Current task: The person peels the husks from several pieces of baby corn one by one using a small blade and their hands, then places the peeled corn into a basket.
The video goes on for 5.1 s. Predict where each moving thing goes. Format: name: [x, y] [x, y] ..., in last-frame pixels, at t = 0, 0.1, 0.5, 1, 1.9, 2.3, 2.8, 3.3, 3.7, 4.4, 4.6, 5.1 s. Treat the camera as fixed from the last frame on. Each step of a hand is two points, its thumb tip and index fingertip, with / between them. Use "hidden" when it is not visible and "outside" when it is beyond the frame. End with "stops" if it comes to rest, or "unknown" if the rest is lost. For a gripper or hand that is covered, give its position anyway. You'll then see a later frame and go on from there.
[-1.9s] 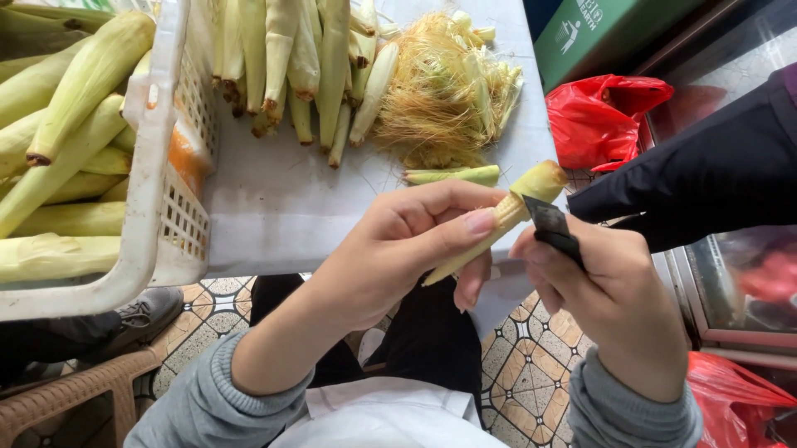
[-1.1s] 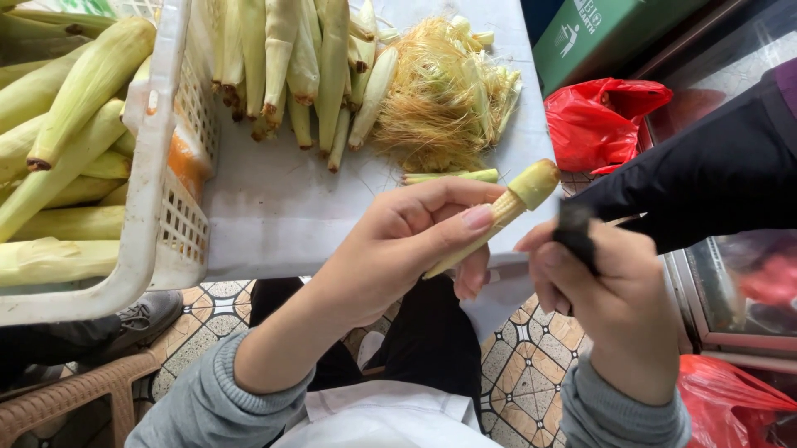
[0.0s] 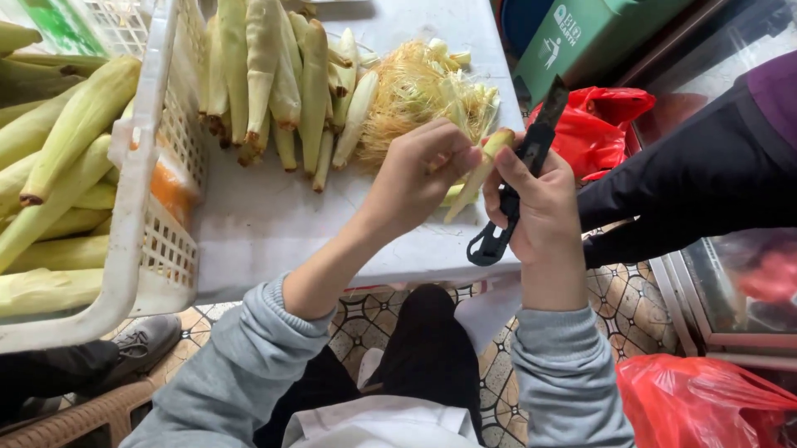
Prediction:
peeled baby corn: [479, 174] [477, 176] [478, 171] [519, 187] [525, 187] [531, 198] [526, 197] [510, 180] [441, 126] [390, 145] [388, 150] [384, 154]
black utility knife: [526, 168] [524, 170] [524, 168] [533, 184] [537, 193] [544, 203] [544, 195] [536, 178] [483, 127] [436, 150] [470, 131] [458, 140]
left hand: [479, 154]/[470, 165] [469, 148]/[462, 156] [483, 169]/[480, 168] [432, 172]/[431, 150] [372, 171]/[385, 152] [414, 189]/[435, 173] [454, 209]/[459, 199] [458, 209]/[460, 210] [459, 144]/[451, 130] [382, 155]/[395, 143] [378, 158]/[395, 144] [370, 162]/[389, 151]
right hand: [500, 150]/[496, 145] [499, 154]/[495, 146] [500, 152]/[494, 144] [553, 144]/[508, 148] [554, 158]/[521, 161] [562, 170]/[529, 170] [549, 164]/[523, 167] [531, 149]/[518, 150] [445, 124]/[453, 119] [409, 130]/[411, 141] [438, 126]/[451, 101] [430, 126]/[421, 139]

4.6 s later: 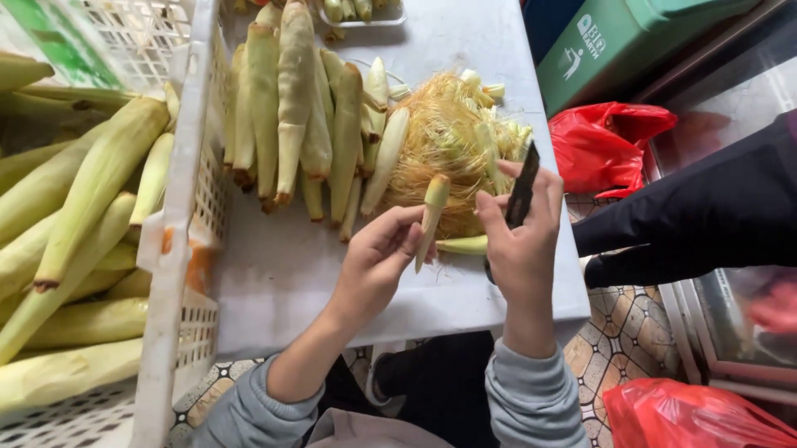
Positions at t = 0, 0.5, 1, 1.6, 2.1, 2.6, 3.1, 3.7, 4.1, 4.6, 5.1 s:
peeled baby corn: [431, 219] [427, 224] [438, 231] [462, 214] [454, 213] [462, 225] [496, 235] [530, 225] [528, 255] [479, 253] [352, 305]
black utility knife: [519, 203] [507, 214] [497, 208] [518, 195] [499, 215] [568, 205] [560, 216] [602, 218] [591, 229] [546, 258] [461, 279]
left hand: [421, 229]/[438, 212] [411, 232]/[431, 220] [418, 230]/[441, 231] [441, 207]/[451, 196] [456, 235]/[455, 223] [458, 240]/[465, 229] [461, 231]/[441, 211] [466, 271]/[456, 273] [507, 273]/[499, 280] [478, 269]/[479, 229] [347, 310]/[376, 274]
right hand: [484, 193]/[500, 168] [476, 194]/[467, 208] [450, 223]/[450, 194] [472, 204]/[477, 177] [455, 212]/[468, 232] [520, 187]/[532, 181] [514, 216]/[511, 191] [558, 208]/[553, 186] [557, 238]/[534, 201] [530, 251]/[490, 216] [485, 228]/[431, 253]

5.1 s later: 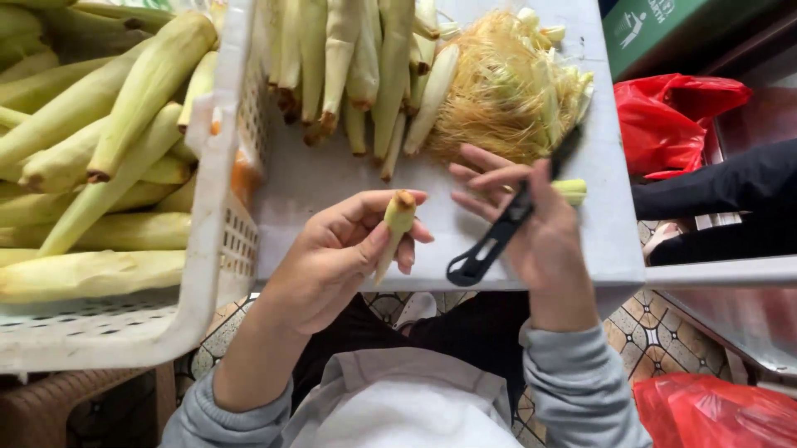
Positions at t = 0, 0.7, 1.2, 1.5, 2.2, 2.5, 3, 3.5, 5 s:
peeled baby corn: [395, 229] [427, 224] [430, 223] [430, 221] [431, 221] [434, 223] [432, 219] [460, 243] [467, 245]
black utility knife: [511, 217] [521, 257] [465, 264] [462, 265] [456, 258] [451, 252] [479, 246] [512, 256] [549, 247]
left hand: [391, 232]/[422, 201] [424, 226]/[429, 218] [425, 234]/[435, 223] [423, 234]/[432, 220] [430, 235]/[433, 223] [433, 234]/[436, 222] [425, 224]/[429, 215] [450, 246]/[458, 231] [456, 240]/[465, 232]
right hand: [543, 161]/[479, 188] [514, 271]/[511, 225] [468, 287]/[468, 248] [464, 289]/[466, 247] [458, 285]/[456, 243] [453, 284]/[456, 242] [480, 269]/[483, 228] [454, 271]/[486, 240] [479, 248]/[494, 239]

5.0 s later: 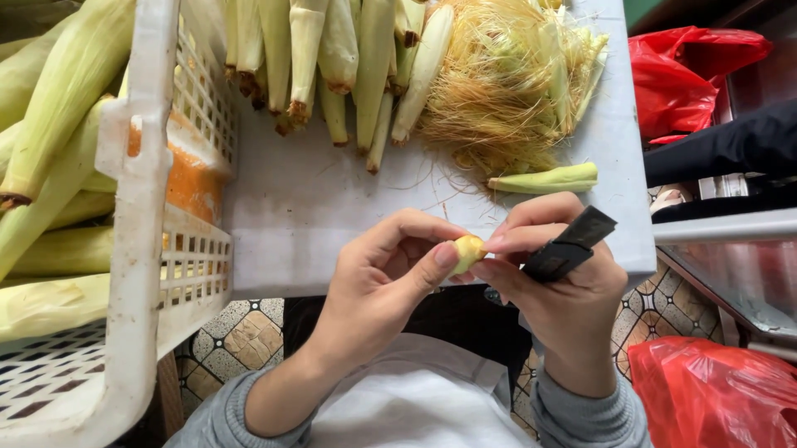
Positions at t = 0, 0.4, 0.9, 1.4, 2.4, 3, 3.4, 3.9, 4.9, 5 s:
peeled baby corn: [463, 254] [467, 260] [465, 264] [368, 169] [417, 213] [414, 213] [417, 212] [411, 203] [443, 244] [448, 247]
black utility knife: [558, 256] [553, 260] [572, 254] [477, 270] [447, 248] [441, 242] [431, 233] [441, 238] [526, 245] [531, 243]
left hand: [451, 252]/[462, 239] [454, 260]/[467, 246] [451, 270]/[476, 251] [382, 181]/[375, 159] [407, 222]/[417, 213] [407, 221]/[417, 214] [407, 222]/[416, 212] [401, 208]/[407, 201] [425, 245]/[456, 220] [428, 246]/[457, 225]
right hand: [478, 256]/[494, 246] [478, 265]/[494, 261] [498, 261]/[512, 260] [462, 244]/[453, 284] [442, 268]/[443, 229] [439, 268]/[438, 235] [443, 270]/[443, 217] [443, 272]/[452, 219] [463, 257]/[464, 231] [471, 256]/[469, 230]

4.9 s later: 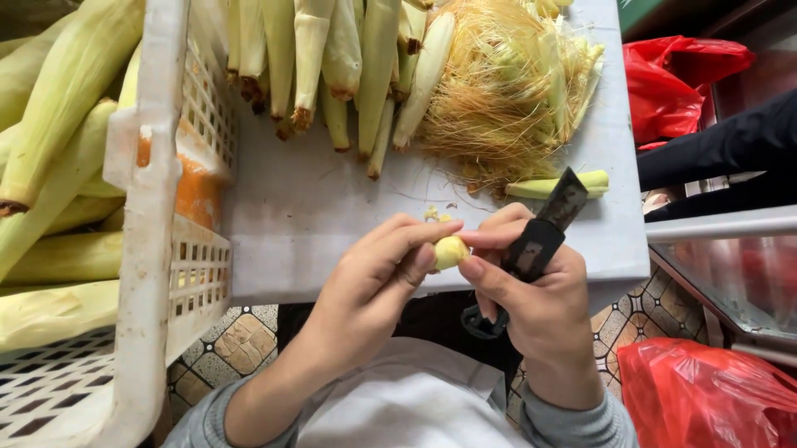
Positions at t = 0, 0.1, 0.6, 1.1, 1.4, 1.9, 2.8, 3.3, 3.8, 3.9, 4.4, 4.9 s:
peeled baby corn: [448, 251] [453, 255] [382, 225] [468, 259] [485, 257] [501, 174] [550, 176] [562, 174] [534, 169] [538, 176] [543, 209] [544, 227]
black utility knife: [529, 253] [535, 251] [539, 194] [603, 229] [629, 207] [578, 189] [629, 209] [647, 212] [633, 236] [638, 238] [646, 270] [642, 289]
left hand: [432, 253]/[461, 228] [434, 254]/[461, 232] [371, 200]/[387, 184] [486, 235]/[492, 224] [497, 232]/[508, 229] [499, 152]/[505, 125] [560, 184]/[551, 173] [457, 136]/[448, 122] [540, 153]/[552, 97] [540, 164]/[558, 116] [539, 194]/[564, 161] [511, 176]/[536, 141]
right hand: [467, 264]/[468, 238] [475, 263]/[474, 237] [538, 152]/[506, 188] [512, 223]/[515, 213] [550, 219]/[541, 197] [507, 190]/[507, 169] [533, 210]/[553, 189] [557, 207]/[572, 188] [553, 231]/[553, 210] [551, 231]/[554, 215] [557, 257]/[554, 236] [552, 279]/[556, 263]

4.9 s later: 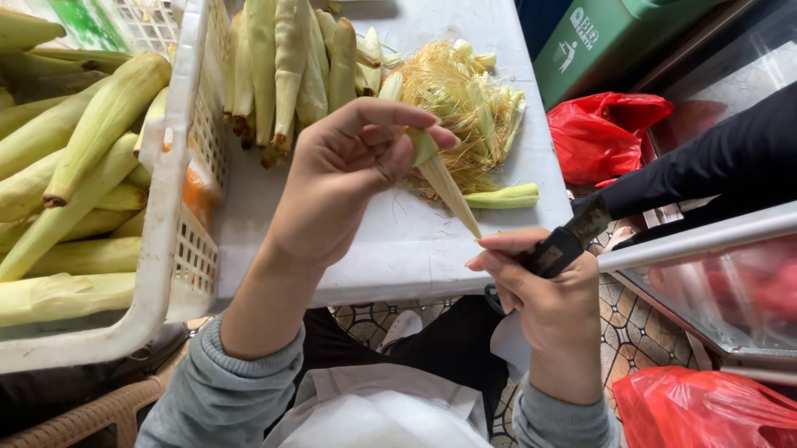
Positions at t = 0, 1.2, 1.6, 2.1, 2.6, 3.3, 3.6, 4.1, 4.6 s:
peeled baby corn: [443, 182] outside outside outside hidden hidden hidden hidden hidden
black utility knife: [552, 253] outside [565, 19] outside outside [560, 85] [548, 70] outside outside
long unpeeled baby corn in green husk: [37, 127] [37, 127] [37, 127] [37, 127] [37, 127] [36, 134] outside outside outside
left hand: [415, 148]/[427, 123] outside outside outside outside [26, 154]/[5, 170] outside outside [10, 235]/[14, 258]
right hand: [485, 254]/[487, 241] outside [524, 16]/[513, 29] [566, 95]/[534, 120] outside [575, 36]/[528, 62] [556, 20]/[513, 52] outside outside

